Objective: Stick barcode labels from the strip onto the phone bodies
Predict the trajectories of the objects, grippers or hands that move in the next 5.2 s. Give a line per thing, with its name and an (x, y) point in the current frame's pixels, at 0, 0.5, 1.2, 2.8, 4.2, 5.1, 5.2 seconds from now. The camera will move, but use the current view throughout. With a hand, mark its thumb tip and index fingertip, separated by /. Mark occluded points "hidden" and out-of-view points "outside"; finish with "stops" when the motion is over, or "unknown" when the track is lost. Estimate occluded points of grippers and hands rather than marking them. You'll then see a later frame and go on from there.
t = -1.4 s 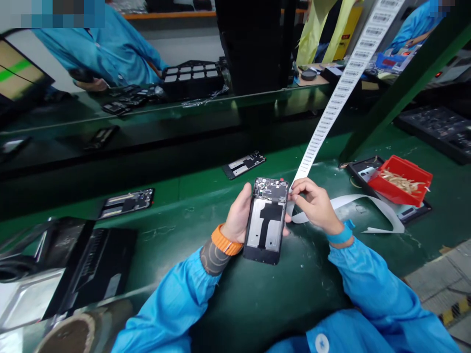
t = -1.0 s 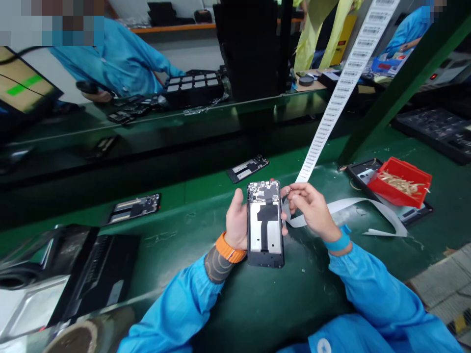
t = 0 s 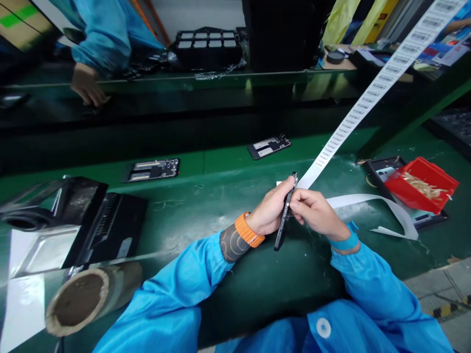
black phone body: (286, 212) (289, 214) (278, 186) (207, 96) stops
black phone body: (269, 146) (269, 146) (269, 146) (269, 146) (308, 190) (312, 195) (305, 192)
long white barcode label strip: (349, 123) (346, 122) (387, 87) stops
left hand: (297, 176)/(301, 194) (302, 178)/(300, 183) (281, 169)/(271, 162) (296, 124)/(286, 120) (311, 168)/(306, 166) (297, 152)/(325, 179) (281, 148)/(315, 170)
right hand: (288, 202)/(296, 212) (289, 204)/(299, 213) (290, 204)/(292, 203) (325, 195)/(321, 195) (304, 189)/(300, 179) (312, 190)/(311, 192) (314, 196)/(312, 201)

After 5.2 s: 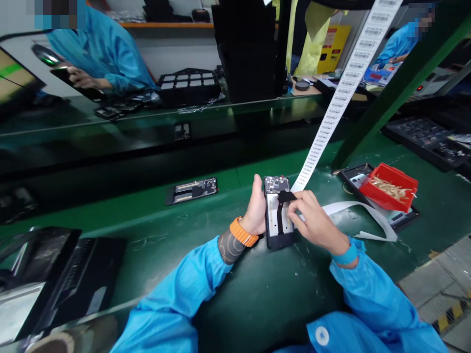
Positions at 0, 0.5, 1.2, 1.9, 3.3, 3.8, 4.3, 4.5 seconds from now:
black phone body: (279, 213) (284, 215) (280, 216) (281, 198) (256, 201) (258, 200) (259, 200) (245, 192)
small barcode label: hidden hidden hidden hidden (280, 223) (255, 237) (254, 238) (251, 221)
left hand: (258, 171)/(293, 187) (270, 176)/(301, 193) (265, 177)/(294, 196) (286, 163)/(312, 185) (263, 182)/(270, 186) (267, 180)/(275, 179) (266, 178)/(277, 179) (232, 167)/(252, 177)
right hand: (294, 212)/(293, 218) (284, 209)/(276, 206) (299, 213)/(301, 222) (399, 177)/(399, 177) (283, 220)/(286, 220) (258, 234)/(264, 237) (256, 235)/(270, 238) (277, 213)/(284, 216)

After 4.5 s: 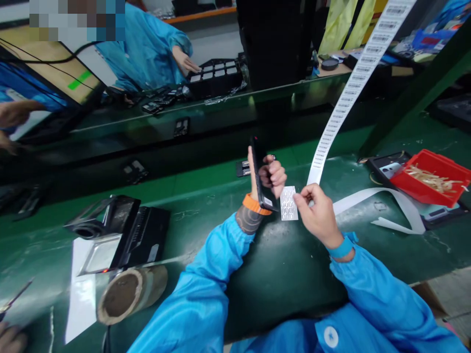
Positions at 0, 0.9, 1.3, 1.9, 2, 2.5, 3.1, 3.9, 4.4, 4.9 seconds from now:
black phone body: (263, 176) (269, 204) (274, 205) (271, 207) (265, 205) (280, 209) (286, 212) (287, 211) (287, 211) (291, 209)
long white barcode label strip: (339, 116) (339, 116) (339, 116) (349, 106) (349, 105) (350, 103) (351, 99) (336, 114) (335, 115) (342, 111)
small white sticker sheet: (288, 203) (291, 201) (299, 197) (294, 200) (285, 200) hidden hidden (276, 198) stops
left hand: (252, 151)/(270, 160) (272, 199)/(289, 191) (278, 199)/(291, 191) (280, 179)/(289, 188) (276, 179)/(282, 188) (264, 166)/(306, 183) (265, 167)/(305, 175) (302, 173)/(303, 191) (300, 174)/(300, 179) (296, 173)/(296, 176)
right hand: (293, 196)/(300, 199) (297, 191)/(303, 193) (300, 191)/(305, 193) (306, 187)/(303, 190) (308, 186)/(307, 188) (309, 188)/(311, 178) (311, 184)/(313, 194) (294, 203)/(303, 212) stops

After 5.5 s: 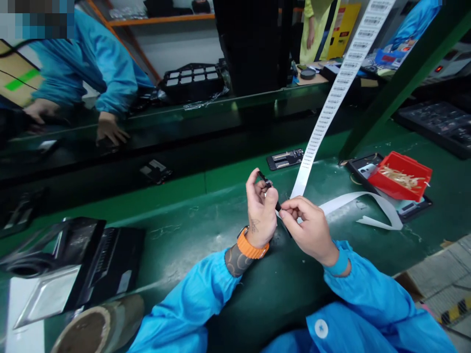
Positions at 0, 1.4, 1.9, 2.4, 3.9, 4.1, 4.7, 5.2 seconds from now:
black phone body: (269, 192) hidden (200, 117) stops
black phone body: (285, 159) (285, 159) (286, 153) (287, 147) (287, 207) (287, 210) (287, 212) (286, 218)
right hand: (282, 211)/(281, 212) (311, 197)/(309, 198) (309, 194)/(306, 197) (307, 195)/(304, 199) (298, 200)/(295, 200) (299, 198)/(297, 201) (286, 204)/(278, 202) (289, 206)/(289, 214)

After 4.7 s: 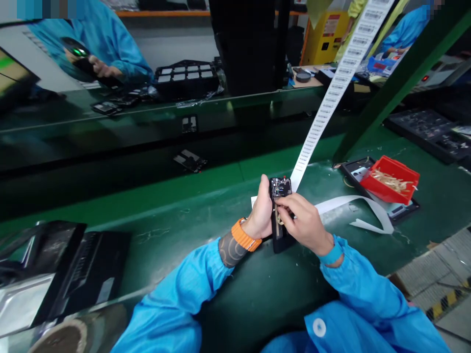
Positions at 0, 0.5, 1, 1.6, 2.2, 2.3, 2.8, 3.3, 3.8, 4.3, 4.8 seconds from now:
black phone body: (281, 215) (288, 219) (266, 192) (288, 194) (287, 215) (286, 211) (270, 208) (261, 195) (262, 194) (270, 192) (268, 197)
long white barcode label strip: (324, 116) (324, 116) (324, 116) (335, 97) (321, 103) (324, 114) stops
small barcode label: hidden hidden hidden (311, 178) (310, 187) (313, 190) (298, 198) (261, 229) (259, 230) hidden hidden
left hand: (266, 174)/(292, 193) (275, 176)/(296, 196) (254, 150)/(285, 169) (279, 148)/(310, 173) (273, 168)/(310, 186) (269, 166)/(302, 179) (266, 192)/(266, 187) (267, 171)/(281, 168) (265, 170)/(276, 168) (262, 176)/(259, 176) (247, 163)/(260, 167)
right hand: (280, 208)/(271, 205) (282, 210)/(282, 217) (401, 167)/(404, 177) (317, 181)/(317, 174) (315, 193)/(309, 196) (319, 191)/(317, 194) (301, 197)/(303, 195) (260, 227)/(266, 228) (259, 228)/(264, 233) (293, 196)/(283, 198) (279, 207)/(276, 204)

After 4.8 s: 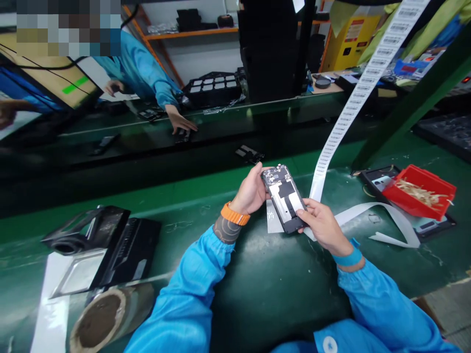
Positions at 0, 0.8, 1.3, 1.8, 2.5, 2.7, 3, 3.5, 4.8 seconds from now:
black phone body: (285, 199) (292, 200) (237, 151) (209, 126) stops
black phone body: (249, 154) (249, 154) (249, 154) (249, 154) (262, 150) (305, 195) (304, 220) (300, 223) (289, 215)
left hand: (266, 166)/(278, 170) (268, 198)/(277, 193) unknown
right hand: (295, 210)/(292, 207) (322, 194)/(315, 192) (312, 209)/(306, 210) (318, 212)/(313, 215) (313, 210)/(309, 212) (310, 210)/(314, 187) (308, 219)/(312, 191) (314, 204)/(304, 202) (301, 213)/(294, 209)

